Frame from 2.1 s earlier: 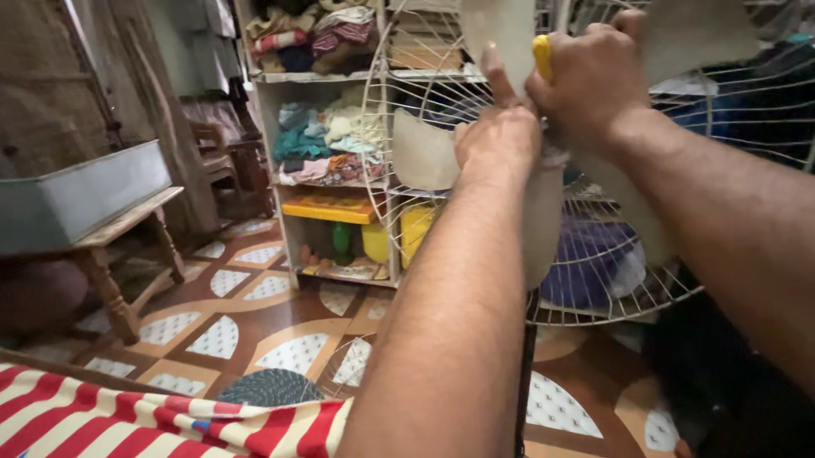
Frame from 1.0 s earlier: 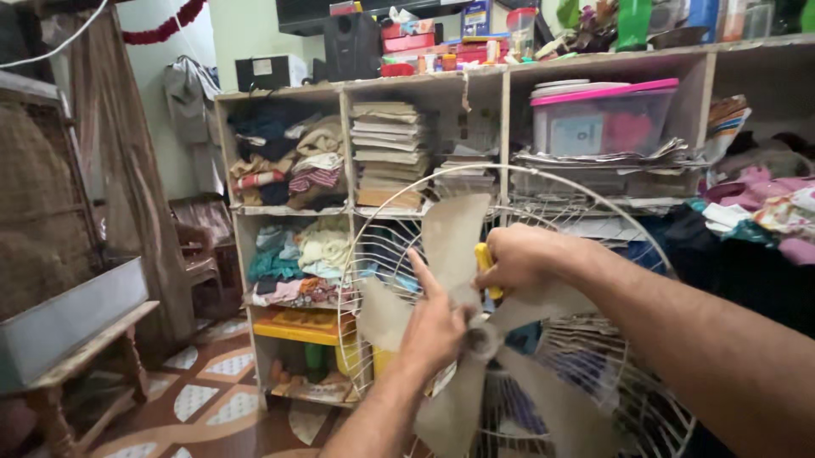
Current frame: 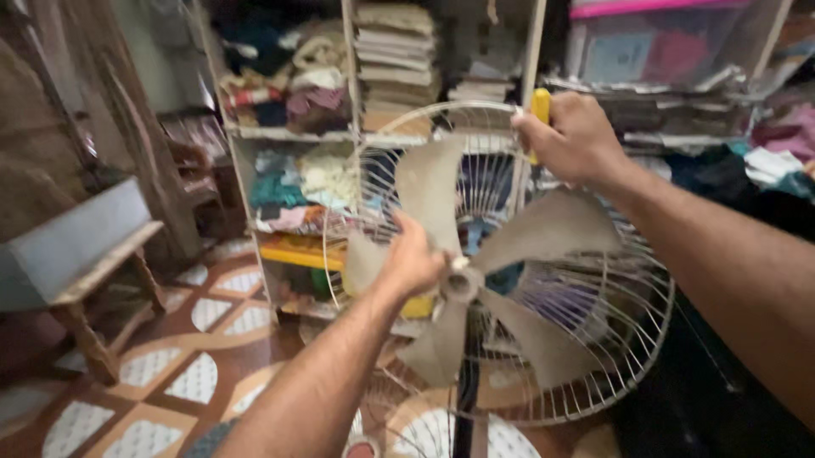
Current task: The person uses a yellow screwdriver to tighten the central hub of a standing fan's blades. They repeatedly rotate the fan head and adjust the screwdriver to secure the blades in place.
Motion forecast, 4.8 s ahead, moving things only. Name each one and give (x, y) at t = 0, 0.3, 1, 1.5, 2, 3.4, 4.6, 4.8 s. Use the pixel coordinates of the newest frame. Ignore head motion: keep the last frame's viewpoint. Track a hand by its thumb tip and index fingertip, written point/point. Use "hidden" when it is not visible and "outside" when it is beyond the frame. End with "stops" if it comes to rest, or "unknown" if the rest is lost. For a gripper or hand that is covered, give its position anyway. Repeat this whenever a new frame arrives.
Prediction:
yellow-handled screwdriver: (539, 121) (524, 133) (524, 145) (518, 143) (532, 147) (573, 151) (567, 253) (567, 275)
standing fan with grey blades and white wire guard: (461, 284) (456, 291) (462, 294) (455, 296) (472, 309) (515, 315) (507, 283) (489, 277)
left hand: (447, 255)/(388, 204) (455, 178)/(410, 113) (454, 185)/(479, 111) (453, 178)/(482, 114) (437, 190)/(487, 114) (464, 194)/(540, 101) (468, 196)/(489, 105) (432, 181)/(456, 103)
right hand: (517, 122)/(527, 143) (507, 137)/(530, 145) (506, 148)/(532, 159) (499, 146)/(527, 157) (506, 149)/(531, 169) (562, 130)/(562, 167) (619, 206)/(574, 238) (605, 241)/(567, 267)

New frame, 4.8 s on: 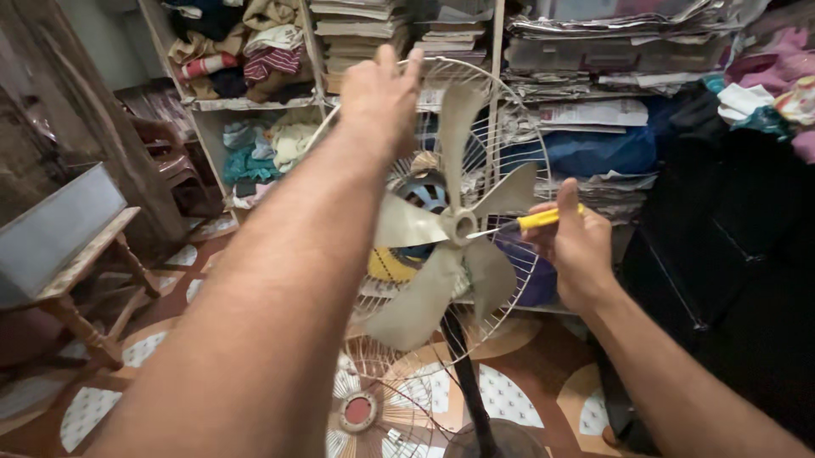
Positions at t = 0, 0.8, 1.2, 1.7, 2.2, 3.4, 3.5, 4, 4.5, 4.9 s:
yellow-handled screwdriver: (532, 221) (446, 275) (464, 245) (494, 234) (558, 233) (556, 196) (555, 190) (607, 31) (549, 38) (540, 36)
standing fan with grey blades and white wire guard: (458, 229) (421, 217) (427, 220) (468, 227) (527, 236) (532, 252) (524, 254) (512, 256) (498, 257) (496, 249)
left hand: (394, 135)/(412, 45) (353, 106)/(343, 67) (370, 109)/(360, 81) (442, 96)/(430, 64) (522, 106)/(508, 81) (522, 68)/(558, 31) (516, 72)/(549, 37) (489, 89)/(546, 33) (511, 87)/(511, 24) (509, 73)/(499, 48)
right hand: (568, 186)/(533, 213) (438, 270)/(442, 270) (456, 237)/(466, 246) (503, 224)/(515, 238) (552, 223)/(575, 225) (535, 198)/(552, 188) (536, 187)/(550, 180) (592, 21)/outside (537, 13)/(535, 23) (532, 13)/(533, 15)

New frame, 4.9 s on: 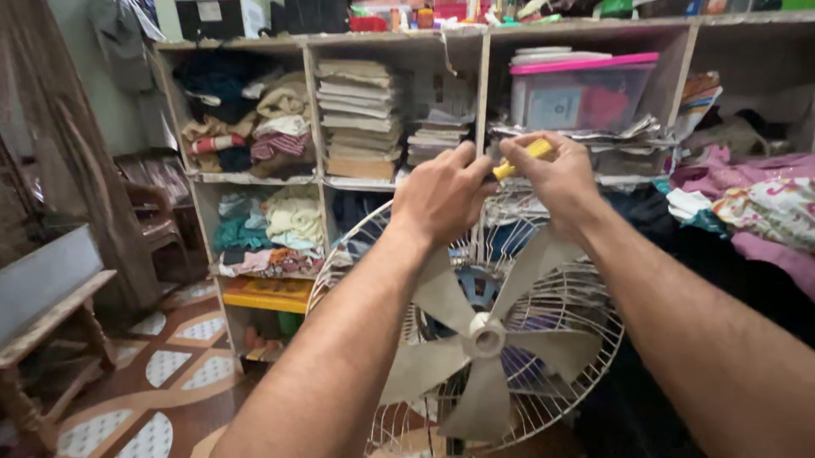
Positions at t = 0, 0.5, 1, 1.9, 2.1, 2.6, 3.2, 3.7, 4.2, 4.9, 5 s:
yellow-handled screwdriver: (516, 162) (498, 200) (418, 293) (433, 274) (434, 286) (442, 318) (468, 309) (376, 273) (313, 354) (449, 332) (451, 326)
standing fan with grey blades and white wire guard: (484, 337) (480, 345) (478, 388) (493, 389) (492, 390) (483, 394) (475, 393) (475, 396) (471, 406) (464, 399) (464, 399)
left hand: (494, 190)/(485, 170) (467, 209)/(461, 199) (417, 305)/(412, 304) (437, 297)/(429, 289) (452, 301)/(444, 289) (457, 327)/(457, 305) (458, 331)/(458, 298) (414, 288)/(401, 272) (350, 344)/(338, 328) (462, 360)/(450, 338) (462, 356)/(449, 335)
right hand: (510, 146)/(510, 146) (537, 133)/(496, 170) (482, 265)/(514, 203) (503, 271)/(538, 246) (519, 261)/(537, 252) (477, 248)/(534, 260) (485, 275)/(514, 264) (487, 278)/(517, 279) (498, 295)/(543, 267) (448, 339)/(449, 308) (449, 345)/(450, 316)

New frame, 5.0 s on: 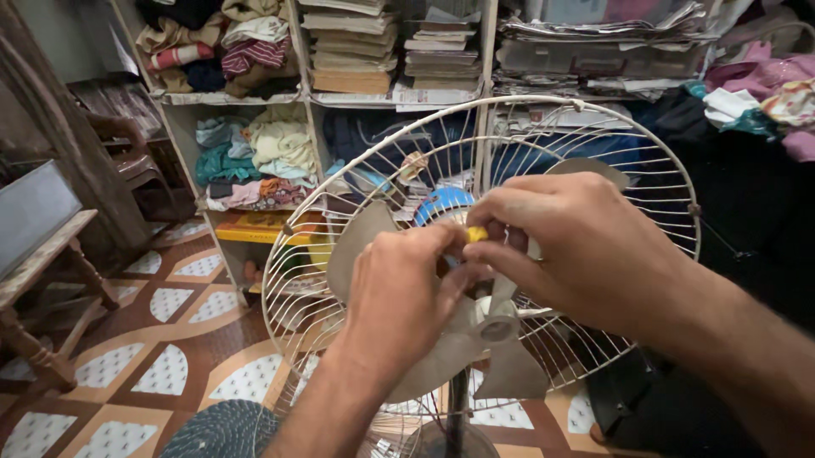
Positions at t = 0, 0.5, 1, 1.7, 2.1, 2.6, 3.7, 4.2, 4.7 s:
yellow-handled screwdriver: (476, 239) (278, 335) (354, 356) (453, 307) (461, 310) (456, 307) (480, 315) (487, 313) (492, 308)
standing fan with grey blades and white wire guard: (494, 323) (492, 323) (501, 323) (517, 314) (517, 306) (509, 314) (489, 313) (490, 309) (491, 305)
left hand: (489, 274)/(472, 250) (293, 328)/(275, 322) (362, 359)/(350, 361) (468, 306)/(449, 303) (478, 308)/(458, 307) (475, 299)/(454, 307) (459, 326)/(459, 285) unknown
right hand: (477, 261)/(475, 227) (492, 259)/(496, 221) (553, 274)/(576, 245) (605, 278)/(623, 262) (605, 269)/(621, 261) (581, 278)/(601, 242) (483, 346)/(491, 310) (499, 346)/(509, 322) (507, 338)/(515, 315)

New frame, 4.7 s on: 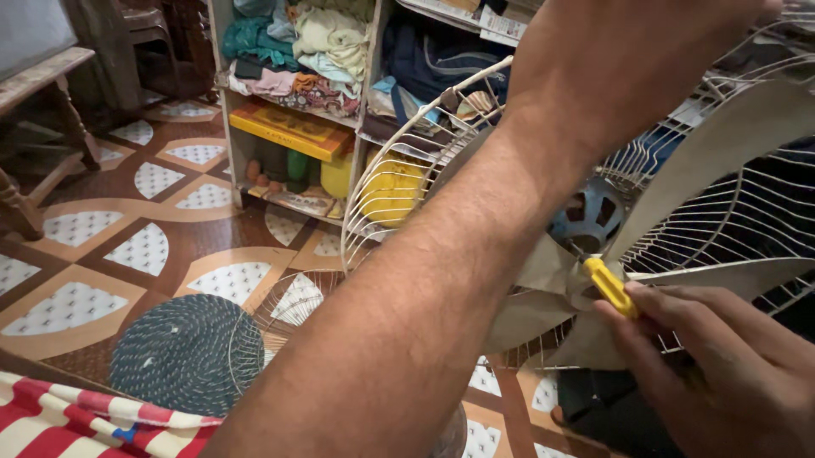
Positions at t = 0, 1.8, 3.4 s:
left hand: outside outside (675, 10)/(691, 10)

